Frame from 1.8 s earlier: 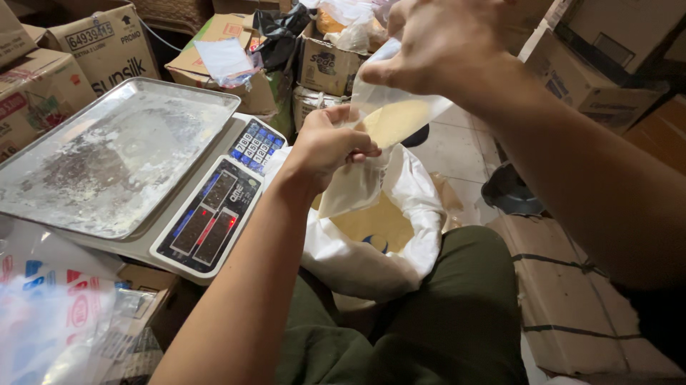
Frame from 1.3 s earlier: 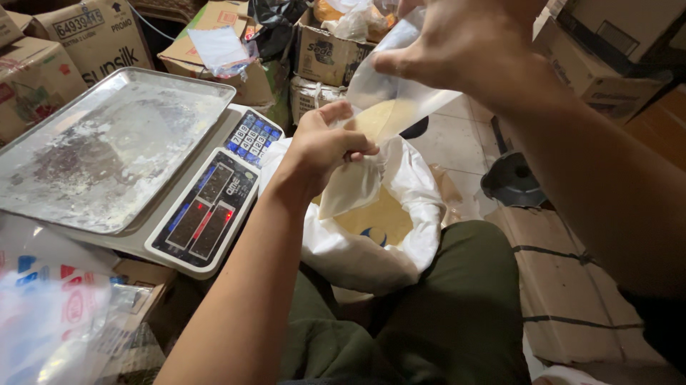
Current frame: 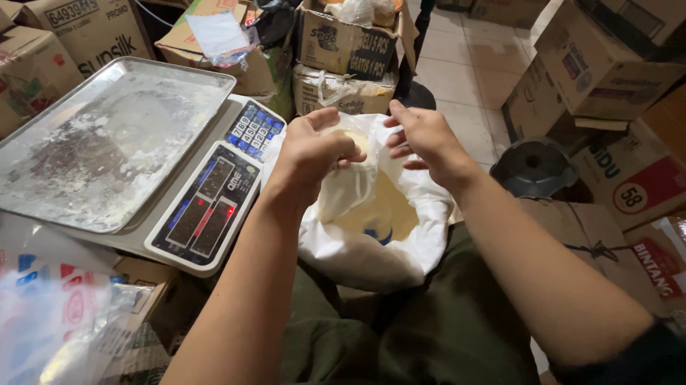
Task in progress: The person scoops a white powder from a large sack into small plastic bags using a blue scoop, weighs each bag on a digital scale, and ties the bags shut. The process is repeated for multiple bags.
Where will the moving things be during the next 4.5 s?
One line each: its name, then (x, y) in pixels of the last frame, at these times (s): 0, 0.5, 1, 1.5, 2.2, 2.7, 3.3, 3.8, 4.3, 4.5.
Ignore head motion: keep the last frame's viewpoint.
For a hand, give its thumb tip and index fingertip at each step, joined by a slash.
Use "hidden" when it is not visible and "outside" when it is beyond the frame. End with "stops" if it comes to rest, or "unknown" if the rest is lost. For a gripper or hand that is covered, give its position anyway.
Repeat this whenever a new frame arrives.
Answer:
small clear plastic bag of powder: (345, 180) (356, 197) (377, 201) (381, 198) (383, 201) (392, 198) (375, 151) (284, 83) (128, 53) (106, 66)
left hand: (352, 148)/(338, 114) (374, 167)/(361, 134) (363, 173)/(365, 177) (372, 176)/(373, 182) (373, 176)/(373, 182) (382, 162)/(374, 175) (363, 94)/(352, 96) outside outside outside
right hand: (392, 112)/(388, 131) (381, 150)/(377, 160) (385, 155)/(393, 156) (397, 155)/(393, 143) (406, 162)/(419, 160) (410, 150)/(429, 151) (412, 79)/(438, 81) outside outside outside

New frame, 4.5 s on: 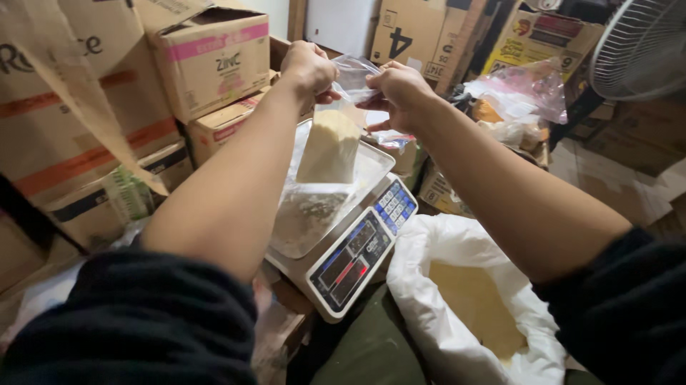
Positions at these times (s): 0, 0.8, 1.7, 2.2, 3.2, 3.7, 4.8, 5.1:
small clear plastic bag of powder: (332, 139) (324, 167) (323, 178) (322, 187) stops
blue plastic scoop: (478, 354) (478, 354) (478, 354) (478, 354) (478, 354) (478, 354) (488, 327) (483, 357)
left hand: (337, 70)/(330, 69) (317, 145)/(308, 136) (317, 193)/(314, 180) (309, 213)/(308, 192) (468, 365)/(476, 330) outside/(480, 384) outside outside
right hand: (369, 75)/(371, 76) (349, 144)/(350, 143) (345, 193)/(340, 188) (439, 235)/(435, 241) (437, 369)/(445, 369) (456, 382)/(462, 376) (490, 354)/(500, 337) (481, 370)/(492, 373)

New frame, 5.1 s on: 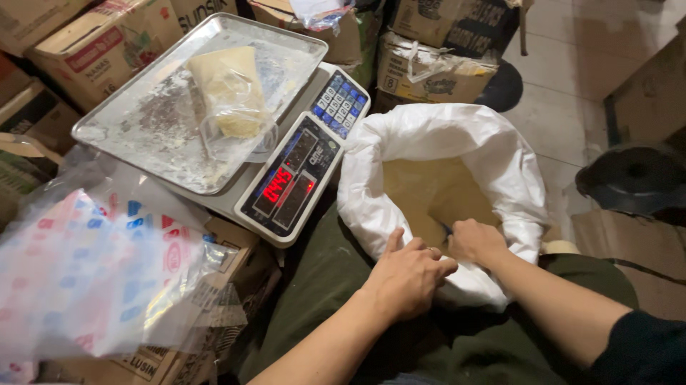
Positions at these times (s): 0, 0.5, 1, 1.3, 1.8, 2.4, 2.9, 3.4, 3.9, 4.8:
blue plastic scoop: (448, 230) (425, 234) (429, 222) (436, 217) (452, 173) (286, 174) (212, 162) (205, 130) (219, 135) (368, 150)
left hand: (432, 281)/(443, 276) (436, 281)/(444, 274) (431, 283)/(441, 272) (423, 286)/(445, 266) (345, 210)/(354, 193) (198, 170)/(175, 148) (207, 152)/(192, 138) (208, 156)/(200, 142) (209, 158)/(192, 138) (210, 161)/(185, 141)
right hand: (449, 241)/(460, 240) (436, 236)/(435, 239) (454, 229)/(456, 231) (471, 226)/(470, 230) (510, 180)/(503, 190) (379, 158)/(383, 174) (286, 140)/(306, 156) (246, 87)/(251, 84) (243, 78)/(245, 68) (441, 94)/(453, 108)

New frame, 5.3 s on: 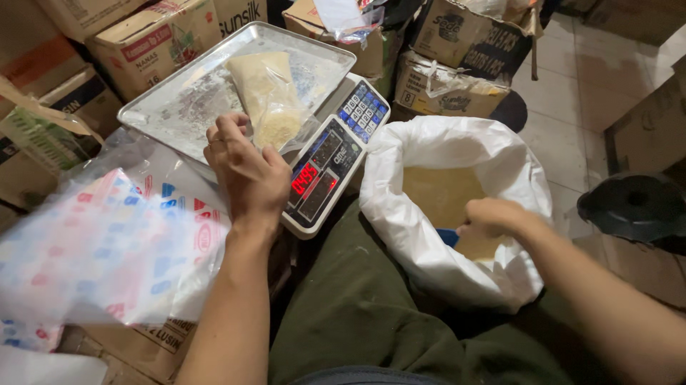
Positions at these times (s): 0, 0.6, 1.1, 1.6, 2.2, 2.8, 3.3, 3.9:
blue plastic scoop: (448, 236) (443, 218) (466, 169) (399, 155) (305, 135) (454, 164) (459, 237) hidden
left hand: (263, 147)/(243, 121) (271, 149)/(249, 125) (272, 147)/(253, 123) (255, 150)/(238, 129) (232, 157)/(209, 137) (238, 156)/(218, 138) (251, 153)/(238, 133) (257, 137)/(261, 162)
right hand: (458, 233)/(466, 230) (471, 217)/(475, 221) (517, 177)/(509, 188) (469, 149)/(459, 161) (349, 106)/(357, 123) (508, 155)/(508, 170) (488, 229)/(487, 222) (419, 176)/(425, 183)

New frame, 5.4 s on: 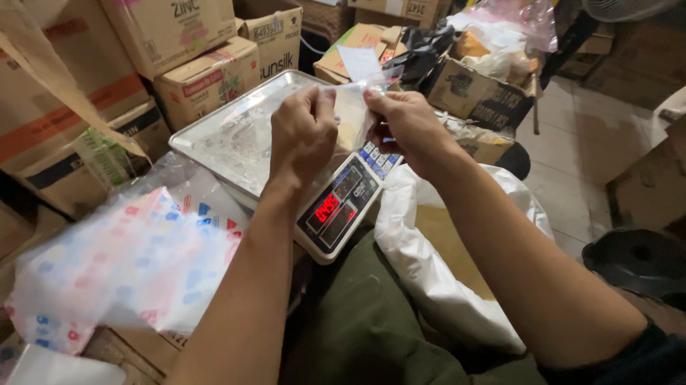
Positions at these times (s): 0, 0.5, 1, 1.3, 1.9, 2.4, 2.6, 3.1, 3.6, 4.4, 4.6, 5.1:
small clear plastic bag of powder: (349, 120) (412, 177) (427, 240) (424, 242) (424, 250) (420, 253) (414, 256) (420, 236) (418, 253) (426, 246) (424, 241) (417, 245)
left hand: (328, 86)/(331, 107) (390, 51)/(387, 90) (413, 152)/(405, 152) (429, 160)/(425, 160) (443, 242)/(429, 198) (438, 194)/(428, 208) (438, 192)/(423, 212) (443, 210)/(425, 219) (440, 224)/(428, 224) (459, 210)/(469, 216) (442, 199)/(450, 215) (443, 208)/(442, 223)
right hand: (370, 92)/(369, 117) (482, 51)/(481, 89) (542, 165)/(521, 151) (418, 242)/(449, 180) (432, 192)/(418, 168) (462, 173)/(439, 185) (454, 180)/(437, 198) (445, 206)/(434, 233) (447, 236)/(439, 267) (488, 117)/(490, 126) (473, 112)/(468, 120) (473, 217)/(469, 212)

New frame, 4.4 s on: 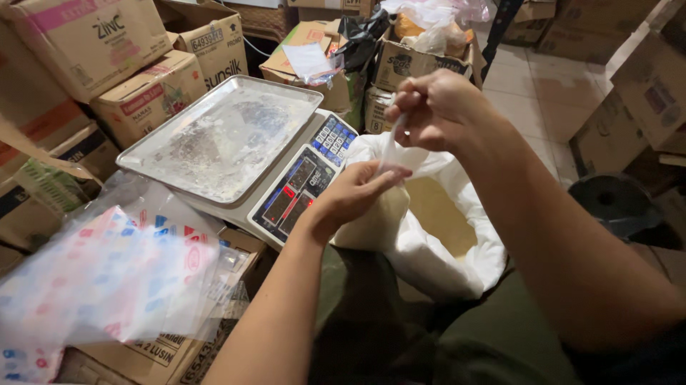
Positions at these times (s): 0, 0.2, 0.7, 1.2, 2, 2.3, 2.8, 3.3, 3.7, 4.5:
small clear plastic bag of powder: (375, 214) (373, 210) (369, 215) (400, 209) (351, 210) (362, 230) (385, 236) (368, 242) (353, 231) (360, 224)
left hand: (397, 174)/(410, 179) (384, 168)/(396, 182) (388, 176)/(392, 191) (422, 162)/(427, 164) (356, 158)/(360, 160) (367, 181)/(368, 173) (385, 185)/(383, 180) (368, 188)/(362, 193) (342, 176)/(326, 159) (366, 172)/(358, 173)
right hand: (413, 83)/(413, 91) (396, 79)/(391, 87) (412, 179)/(410, 175) (447, 161)/(415, 159) (371, 177)/(366, 178) (384, 174)/(372, 182) (388, 175)/(380, 184) (363, 189)/(389, 179) (351, 187)/(358, 187) (375, 181)/(370, 164)

